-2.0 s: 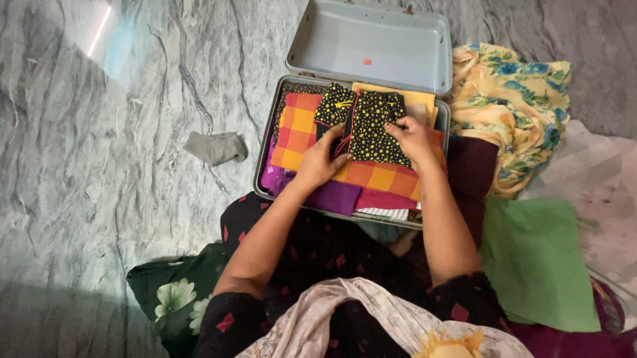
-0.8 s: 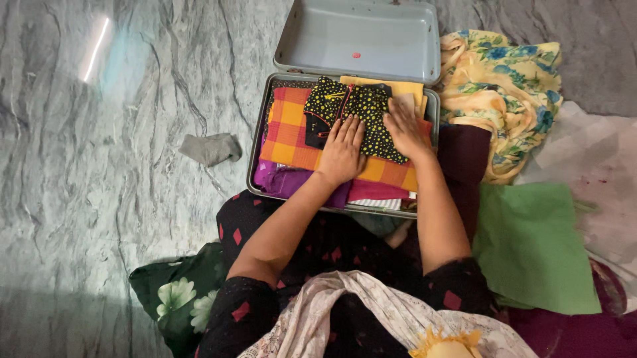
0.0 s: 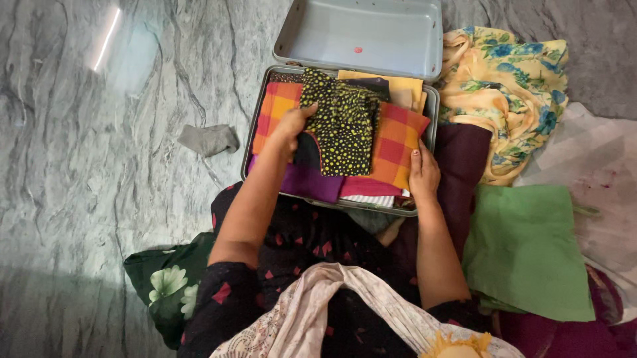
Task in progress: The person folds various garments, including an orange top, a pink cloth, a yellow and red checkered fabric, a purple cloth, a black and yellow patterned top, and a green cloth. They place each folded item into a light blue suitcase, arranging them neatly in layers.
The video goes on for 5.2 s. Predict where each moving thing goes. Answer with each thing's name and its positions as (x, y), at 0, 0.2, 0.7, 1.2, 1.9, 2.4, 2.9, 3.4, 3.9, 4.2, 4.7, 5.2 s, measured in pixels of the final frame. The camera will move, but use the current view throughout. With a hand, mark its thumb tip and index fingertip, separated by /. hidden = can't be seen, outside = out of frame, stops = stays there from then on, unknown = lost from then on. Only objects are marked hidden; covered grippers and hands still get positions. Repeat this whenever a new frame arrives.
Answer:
light green cloth: (527, 252) (527, 252) (527, 252) (527, 252) (527, 252) (533, 251) (530, 251) (531, 247) (529, 248) (539, 255) (412, 279) (403, 279)
left hand: (320, 100)/(327, 108) (311, 102)/(311, 106) (351, 105)/(345, 83) (350, 117)/(335, 85) (238, 187)/(234, 186) (243, 194)/(234, 182) (249, 200)/(237, 186) (249, 199)/(237, 185) (246, 200)/(234, 188) (250, 201)/(232, 190) (387, 252)/(393, 258) (372, 247)/(384, 251)
right hand: (416, 151)/(419, 141) (418, 144)/(424, 136) (339, 116)/(353, 89) (349, 134)/(376, 104) (555, 270)/(608, 296) (511, 270)/(567, 294) (536, 270)/(551, 275) (546, 273)/(562, 274) (530, 276)/(536, 277) (564, 267)/(583, 257) (386, 269)/(390, 239) (409, 279)/(407, 266)

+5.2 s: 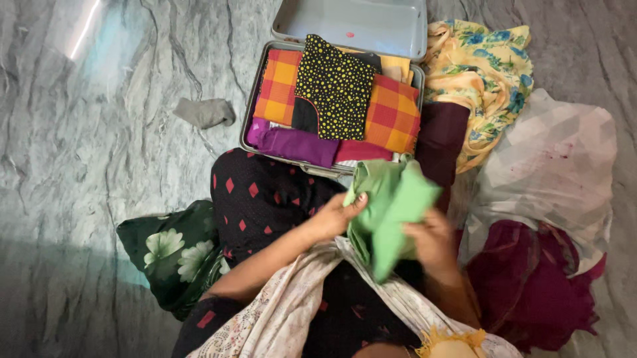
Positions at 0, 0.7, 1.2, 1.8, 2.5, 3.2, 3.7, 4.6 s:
light green cloth: (391, 213) (344, 208) (338, 208) (338, 209) (334, 214) (336, 212) (338, 211) (335, 204)
left hand: (362, 195)/(372, 202) (218, 174)/(220, 172) (311, 196)/(304, 170) (258, 189)/(233, 164) (341, 217)/(345, 195) (351, 211)/(342, 202) (365, 218)/(351, 202) (382, 203)/(383, 162)
right hand: (394, 224)/(393, 214) (484, 207)/(480, 203) (362, 207)/(377, 180) (414, 200)/(438, 179) (351, 218)/(360, 193) (422, 195)/(447, 178) (390, 205)/(412, 185) (494, 216)/(504, 200)

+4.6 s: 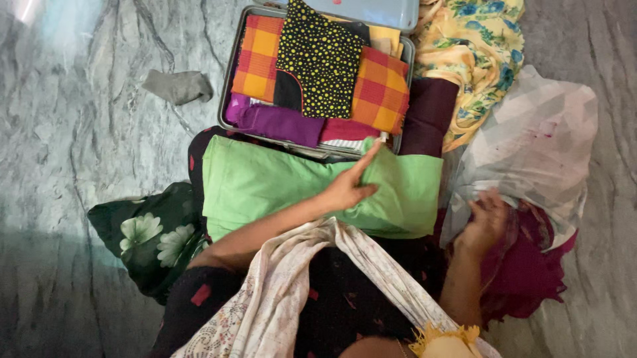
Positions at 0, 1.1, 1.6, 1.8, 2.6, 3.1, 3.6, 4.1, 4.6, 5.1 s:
light green cloth: (324, 190) (341, 185) (337, 187) (337, 189) (325, 188) (330, 193) (398, 180) (404, 187) (393, 187) (388, 191)
left hand: (373, 190)/(376, 148) (389, 194)/(396, 164) (353, 200)/(354, 175) (349, 203)/(350, 179) (241, 183)/(207, 160) (253, 191)/(264, 167) (403, 226)/(417, 185) (386, 237)/(394, 222) (378, 227)/(382, 221) (346, 169)/(350, 173)
right hand: (481, 205)/(491, 190) (431, 154)/(447, 142) (415, 218)/(415, 207) (448, 217)/(450, 216) (397, 176)/(422, 162) (335, 204)/(343, 185) (469, 183)/(437, 168) (445, 188)/(456, 167) (416, 178)/(438, 163) (429, 156)/(433, 150)

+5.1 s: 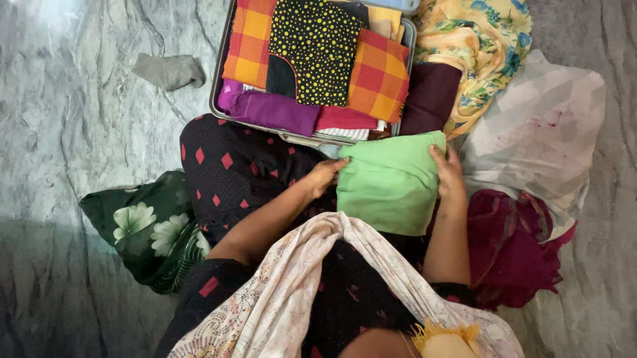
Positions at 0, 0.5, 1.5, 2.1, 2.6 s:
light green cloth: (389, 183) (414, 169) (393, 165) stops
left hand: (346, 160)/(350, 164) (357, 162)/(364, 142) (350, 229)/(366, 219) (339, 200)/(344, 188) (353, 188)/(358, 179)
right hand: (434, 147)/(439, 139) (492, 148)/(502, 140) (369, 182)/(379, 161) (434, 150)/(428, 143) (436, 152)/(449, 143)

